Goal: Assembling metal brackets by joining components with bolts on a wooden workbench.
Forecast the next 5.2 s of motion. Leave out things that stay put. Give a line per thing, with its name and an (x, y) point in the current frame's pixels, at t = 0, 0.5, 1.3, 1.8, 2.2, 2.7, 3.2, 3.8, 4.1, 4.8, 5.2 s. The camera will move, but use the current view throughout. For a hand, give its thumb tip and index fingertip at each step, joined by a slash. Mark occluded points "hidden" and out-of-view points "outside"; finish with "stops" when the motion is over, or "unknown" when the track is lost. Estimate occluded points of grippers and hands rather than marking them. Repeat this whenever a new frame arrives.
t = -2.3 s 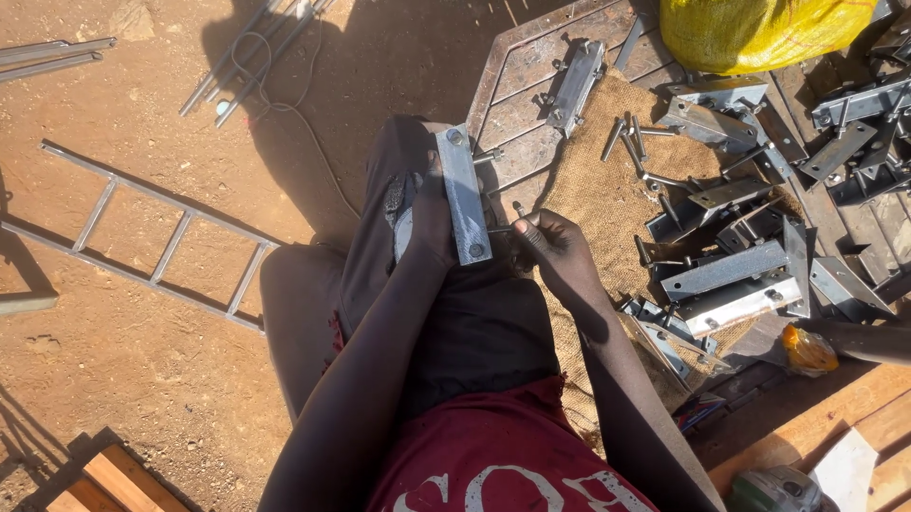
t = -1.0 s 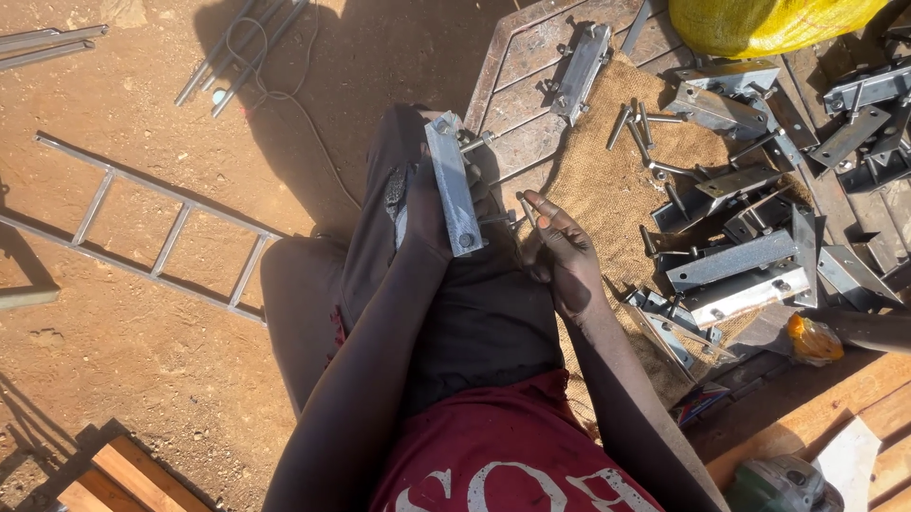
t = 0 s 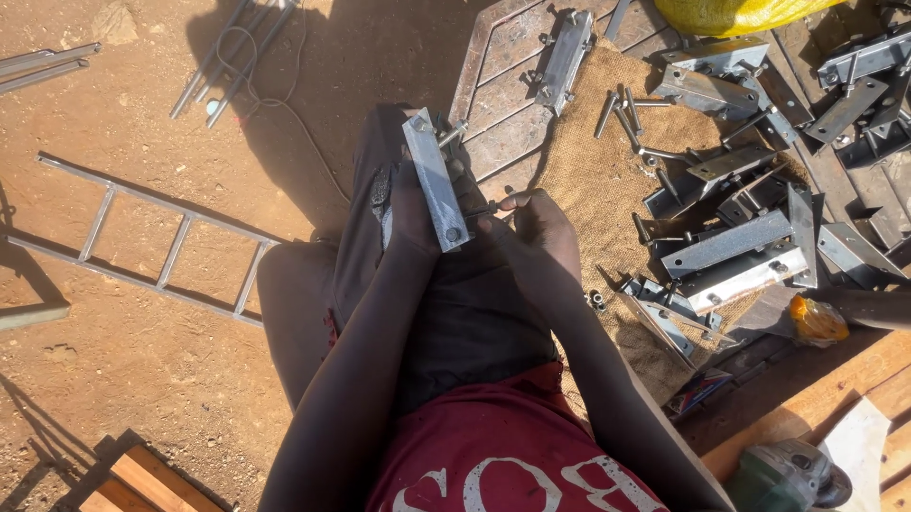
steel bracket assembly with bolts: (437, 181) (466, 197) (483, 217) (476, 220) stops
small hex nut: (594, 297) (594, 297) (585, 301) (581, 303) (572, 251) (508, 179) (511, 183) (510, 182) (504, 180) (505, 194) (508, 188)
small hex nut: hidden (604, 299) hidden hidden hidden hidden hidden hidden (501, 161) (488, 166) (485, 163)
left hand: (408, 140)/(432, 171) (438, 135)/(461, 148) (486, 133)/(492, 163) (456, 144)/(469, 161) (466, 148)/(487, 168) (452, 146)/(460, 143) (455, 150)/(465, 145) (463, 156)/(471, 147) (457, 161)/(472, 158) (443, 158)/(469, 169) (453, 159)/(466, 157)
right hand: (479, 226)/(501, 213) (475, 233)/(492, 234) (592, 302)/(594, 295) (579, 279)/(591, 295) (572, 242)/(563, 230) (542, 188)/(534, 173) (569, 154)/(530, 197) (518, 187)/(510, 175) (498, 172)/(499, 150) (502, 148)/(497, 175) (512, 158)/(493, 159)

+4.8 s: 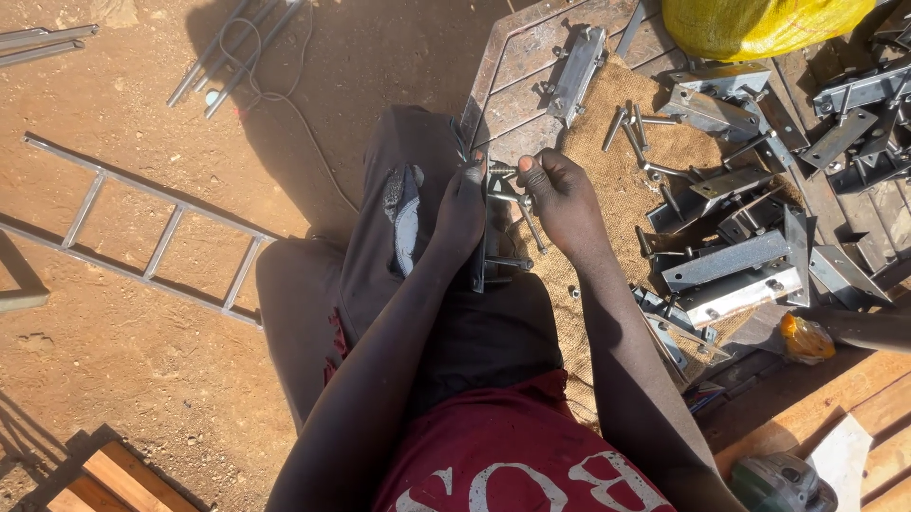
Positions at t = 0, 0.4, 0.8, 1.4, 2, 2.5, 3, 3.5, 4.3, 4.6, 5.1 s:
small hex nut: (525, 201) (529, 194) (530, 194) (526, 202) (525, 208) (523, 212) (518, 216) (515, 215) (520, 219) stops
left hand: (464, 161)/(488, 174) (475, 162)/(485, 161) (476, 162)/(481, 154) (480, 160)/(490, 157) (476, 170)/(496, 191) (479, 167)/(503, 174) (481, 173)/(495, 172) (481, 172)/(488, 167) (487, 165)/(498, 162) stops
right hand: (528, 155)/(519, 181) (539, 165)/(518, 165) (544, 168)/(525, 151) (524, 160)/(528, 148) (528, 167)/(530, 190) (526, 166)/(524, 193) (513, 176)/(525, 174) (520, 174)/(524, 176) (519, 157)/(521, 184) (513, 177)/(522, 185) (513, 176)/(518, 188)

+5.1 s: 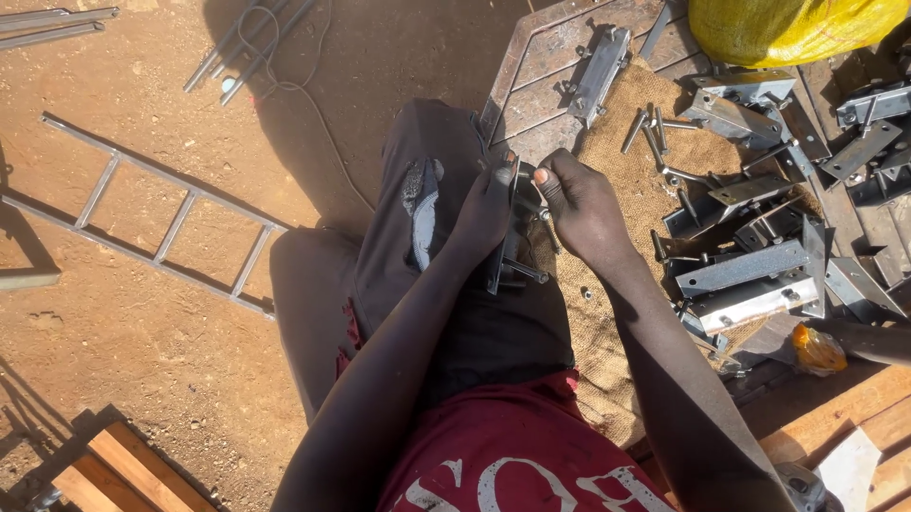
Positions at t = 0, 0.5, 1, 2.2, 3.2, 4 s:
right hand: (537, 170)/(540, 183) (534, 169)/(540, 178) (534, 169)/(542, 181) (531, 172)/(542, 181) (545, 188)/(544, 166) (561, 194)/(544, 171)

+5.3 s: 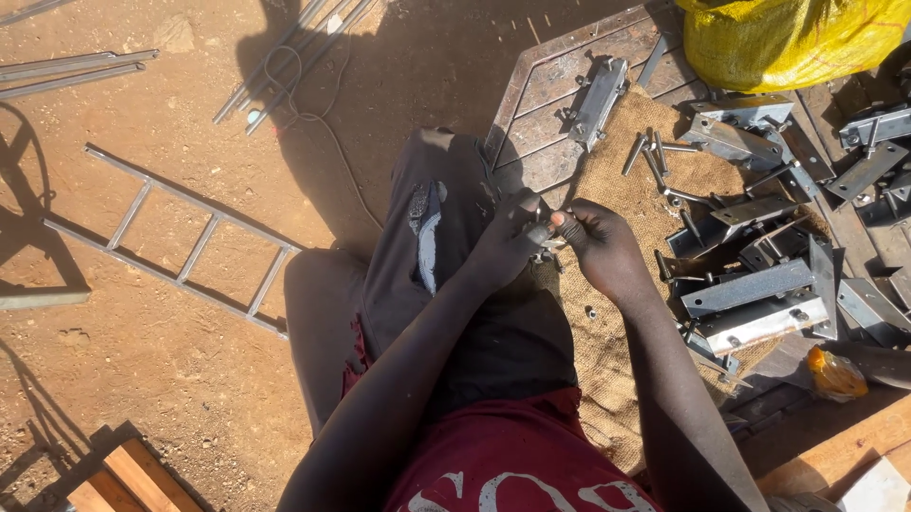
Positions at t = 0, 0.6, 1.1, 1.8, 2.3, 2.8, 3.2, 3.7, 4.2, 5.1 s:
small hex nut: (555, 216) (574, 209) (564, 203) (559, 210) (569, 215) (569, 212) (560, 208) (558, 214) (548, 221) hidden
left hand: (552, 223)/(552, 221) (538, 200)/(541, 213) (544, 201)/(540, 218) (547, 212)/(541, 224) (549, 220)/(545, 230) (552, 215)/(547, 230) (545, 215)/(540, 229) (555, 213)/(547, 229) (544, 211)/(544, 204) (479, 173)/(498, 171)
right hand: (553, 212)/(554, 238) (584, 214)/(576, 205) (569, 204)/(560, 190) (558, 215)/(564, 212) (569, 210)/(569, 220) (569, 222)/(567, 203) (597, 205)/(582, 191) (593, 201)/(584, 182) (587, 202)/(577, 182) (661, 131)/(656, 114)

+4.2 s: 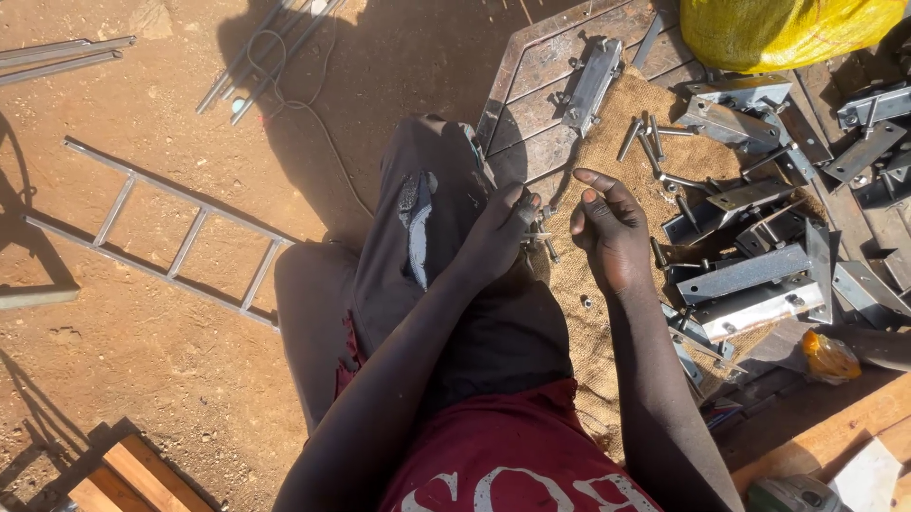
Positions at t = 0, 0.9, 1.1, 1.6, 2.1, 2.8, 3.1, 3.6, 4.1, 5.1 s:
steel bracket assembly with bolts: (531, 238) hidden hidden hidden hidden hidden hidden (537, 184) (532, 183) (542, 217)
steel angle bracket with two holes: (742, 274) (742, 274) (742, 274) (742, 274) (748, 276) (618, 237) (586, 206) (530, 181) (525, 180) (533, 200)
bunch of steel bolts: (652, 142) (652, 129) (663, 133) (686, 136) (807, 251) (680, 191) (618, 168) (599, 289) stops
left hand: (543, 200)/(543, 193) (476, 162)/(495, 160) (478, 156)/(500, 157) (481, 158)/(508, 159) (476, 153)/(512, 160) (539, 183)/(542, 176) (592, 223)/(580, 191) (513, 174)/(514, 161) (508, 166)/(508, 172) (530, 186)/(531, 183)
right hand: (588, 192)/(578, 171) (664, 114)/(659, 96) (655, 150)/(674, 136) (670, 154)/(666, 151) (791, 257)/(814, 270) (658, 197)/(677, 227) (604, 176)/(618, 192) (652, 247)/(664, 239) (629, 252)/(638, 249) (536, 145)/(543, 145)

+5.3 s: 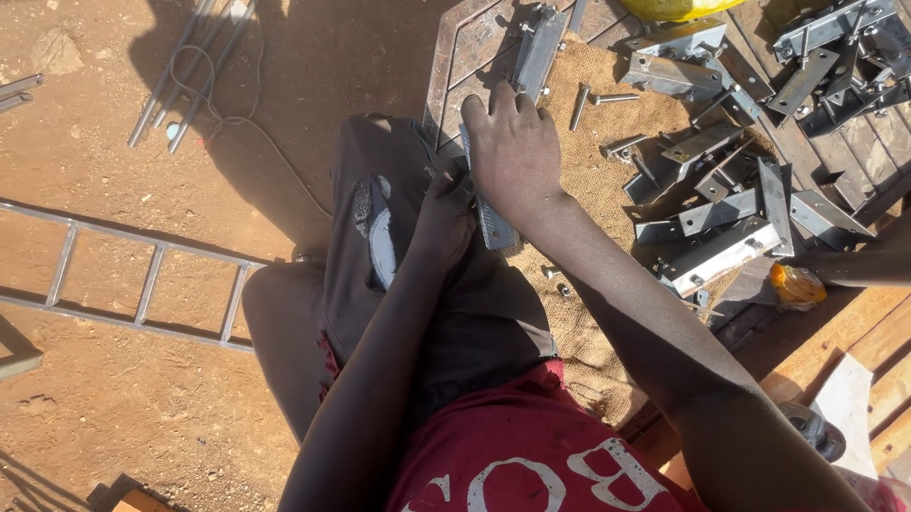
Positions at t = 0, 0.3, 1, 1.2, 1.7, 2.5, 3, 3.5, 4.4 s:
steel bracket assembly with bolts: (505, 225) (508, 210) (507, 193) (511, 196) (515, 231) (489, 191) (491, 186) (516, 163) (521, 147)
steel angle bracket with two holes: (488, 210) (492, 196) (500, 180) (501, 182) (504, 212) (487, 176) (492, 169) (509, 153) (511, 146)
yellow sack of nuts: (678, 9) (678, 9) (678, 9) (678, 9) (678, 9) (678, 9) (678, 9) outside outside
left hand: (484, 175)/(483, 170) (479, 173)/(483, 170) (485, 173)/(484, 175) (486, 173)/(481, 176) (489, 171)/(483, 179) (470, 169)/(462, 173) (475, 164)/(479, 162) (493, 152)/(496, 147) (497, 142)/(493, 146)
right hand: (503, 130)/(487, 126) (480, 121)/(476, 121) (476, 99)/(479, 110) (473, 102)/(489, 118) (448, 150)/(468, 107) (581, 235)/(583, 240) (606, 60)/(602, 56) (646, 10)/(666, 14) outside

